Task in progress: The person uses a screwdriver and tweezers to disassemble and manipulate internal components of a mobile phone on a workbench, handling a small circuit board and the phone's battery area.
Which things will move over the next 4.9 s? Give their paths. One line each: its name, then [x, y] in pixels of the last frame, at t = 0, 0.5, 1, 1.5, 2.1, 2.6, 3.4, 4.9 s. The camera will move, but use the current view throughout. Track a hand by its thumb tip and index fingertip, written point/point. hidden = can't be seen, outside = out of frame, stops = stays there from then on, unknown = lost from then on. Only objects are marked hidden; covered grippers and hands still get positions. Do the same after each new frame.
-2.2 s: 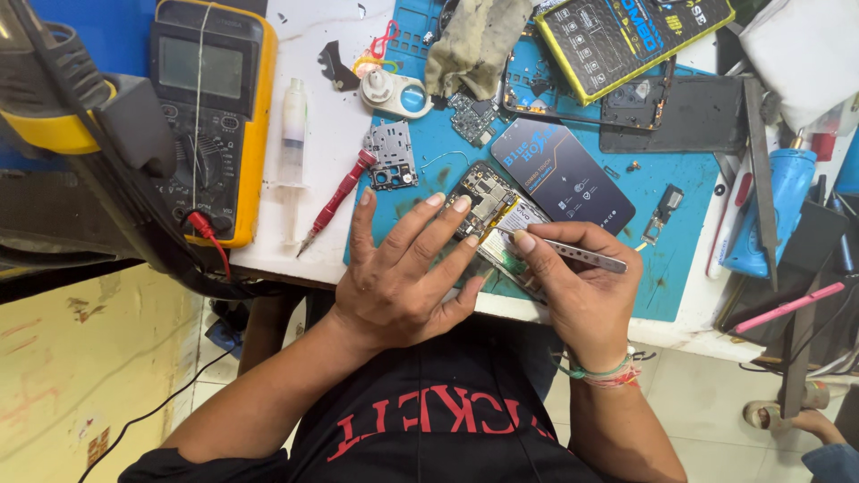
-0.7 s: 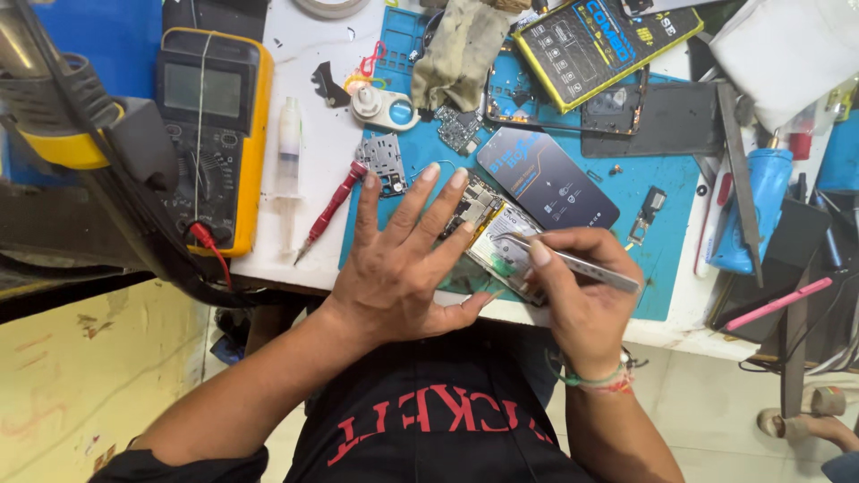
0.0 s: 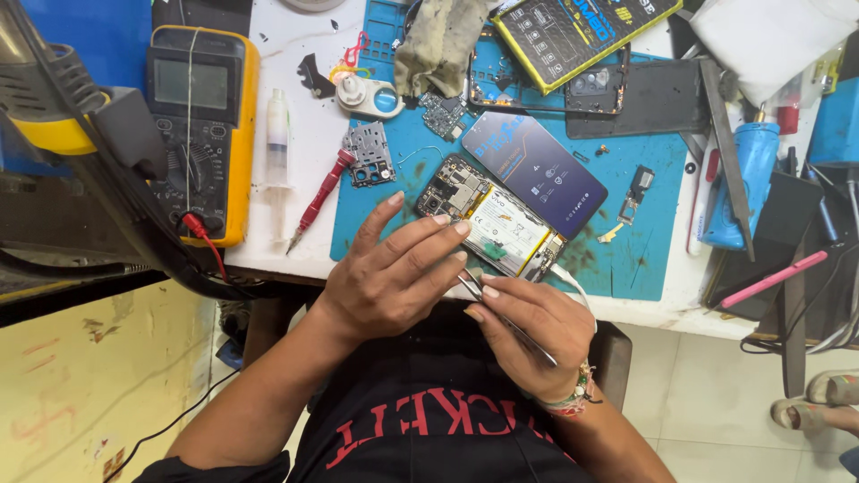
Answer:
metal tweezers: [507, 318] [506, 325] [513, 312] [505, 305] [520, 288] [525, 281] [518, 284] [518, 288]
left hand: [458, 272]/[457, 259] [458, 280]/[459, 265] [441, 261]/[438, 249] [449, 263]/[447, 246] [452, 265]/[448, 246] [460, 267]/[461, 231] stops
right hand: [474, 307]/[490, 293] [470, 320]/[488, 302] [488, 293]/[503, 283] [482, 283]/[495, 275] [496, 271]/[507, 262] stops

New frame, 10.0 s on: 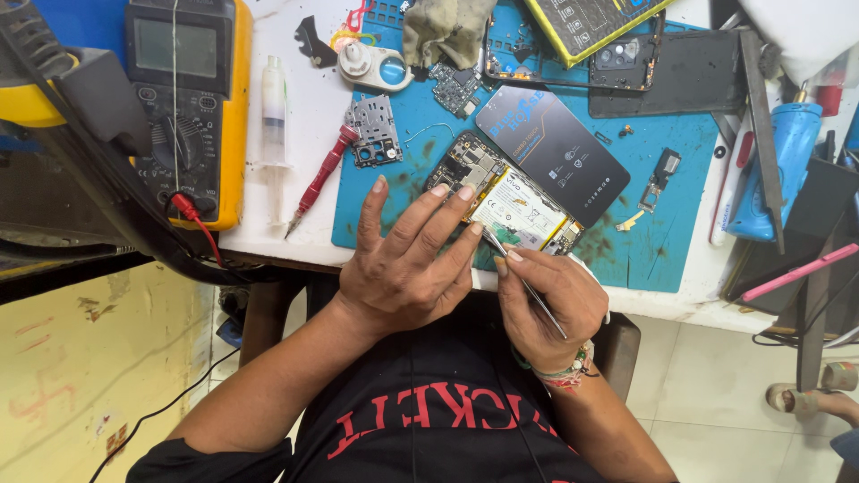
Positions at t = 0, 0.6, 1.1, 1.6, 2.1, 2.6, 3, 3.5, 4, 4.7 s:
metal tweezers: [526, 284] [533, 290] [538, 295] [543, 318] [546, 292] [541, 295] [565, 303] [626, 322] [595, 338] [604, 351]
left hand: [472, 254]/[475, 225] [473, 256]/[474, 225] [471, 256]/[475, 228] [469, 257]/[479, 218] [474, 260]/[455, 245] [472, 260]/[473, 224] [472, 267]/[478, 228] [531, 304]/[538, 278] [540, 312]/[565, 296] [549, 328]/[559, 310]

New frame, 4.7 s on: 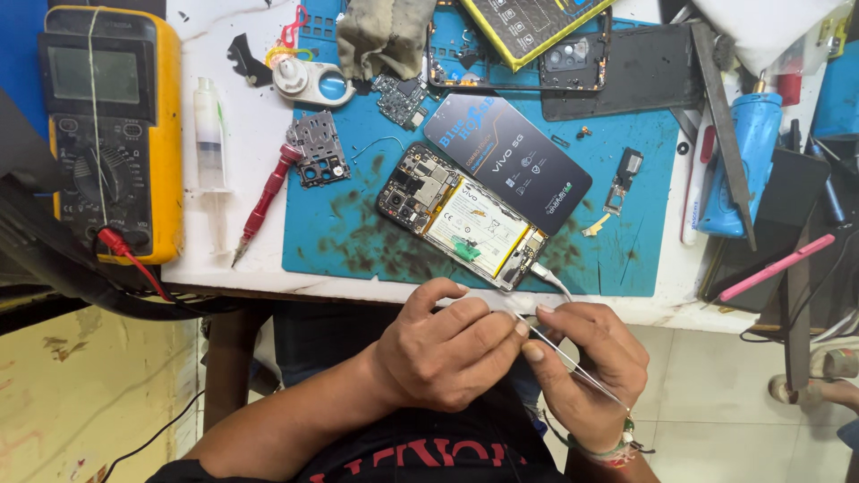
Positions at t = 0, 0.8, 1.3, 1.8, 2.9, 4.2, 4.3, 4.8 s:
metal tweezers: [572, 362] [579, 352] [631, 295] [617, 288] [612, 296] [604, 300] stops
left hand: [509, 345]/[518, 326] [514, 340]/[522, 319] [513, 308]/[506, 273] [511, 292]/[500, 278] stops
right hand: [528, 342]/[547, 312] [552, 341]/[552, 322] [611, 275]/[604, 271] [595, 269]/[591, 263] [592, 271]/[590, 267] [587, 277]/[586, 271] stops

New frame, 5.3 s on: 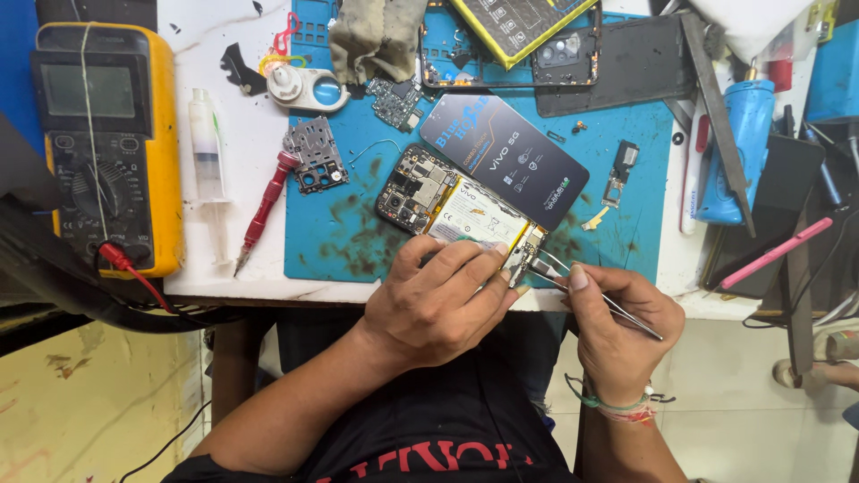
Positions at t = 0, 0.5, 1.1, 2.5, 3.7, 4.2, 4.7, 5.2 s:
left hand: [514, 291]/[501, 274] [511, 301]/[501, 282] [514, 300]/[504, 282] [389, 251]/[362, 221] [437, 256]/[383, 185] [431, 248]/[375, 183] [430, 276]/[414, 215] unknown
right hand: [581, 273]/[581, 267] [578, 276]/[577, 269] [575, 277]/[571, 268] [571, 274]/[573, 266] [568, 274]/[570, 266] [575, 270]/[573, 265] [562, 279]/[558, 273] [570, 291]/[568, 286]

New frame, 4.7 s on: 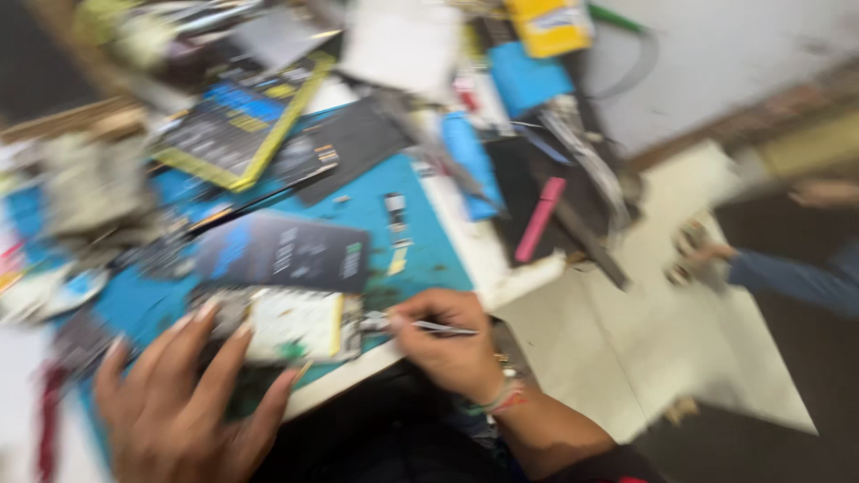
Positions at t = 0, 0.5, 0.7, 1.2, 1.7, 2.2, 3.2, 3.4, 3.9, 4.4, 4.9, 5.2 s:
right hand: [394, 324]/[391, 320] [402, 331]/[401, 327] [415, 324]/[411, 319] [413, 317]/[411, 312] stops

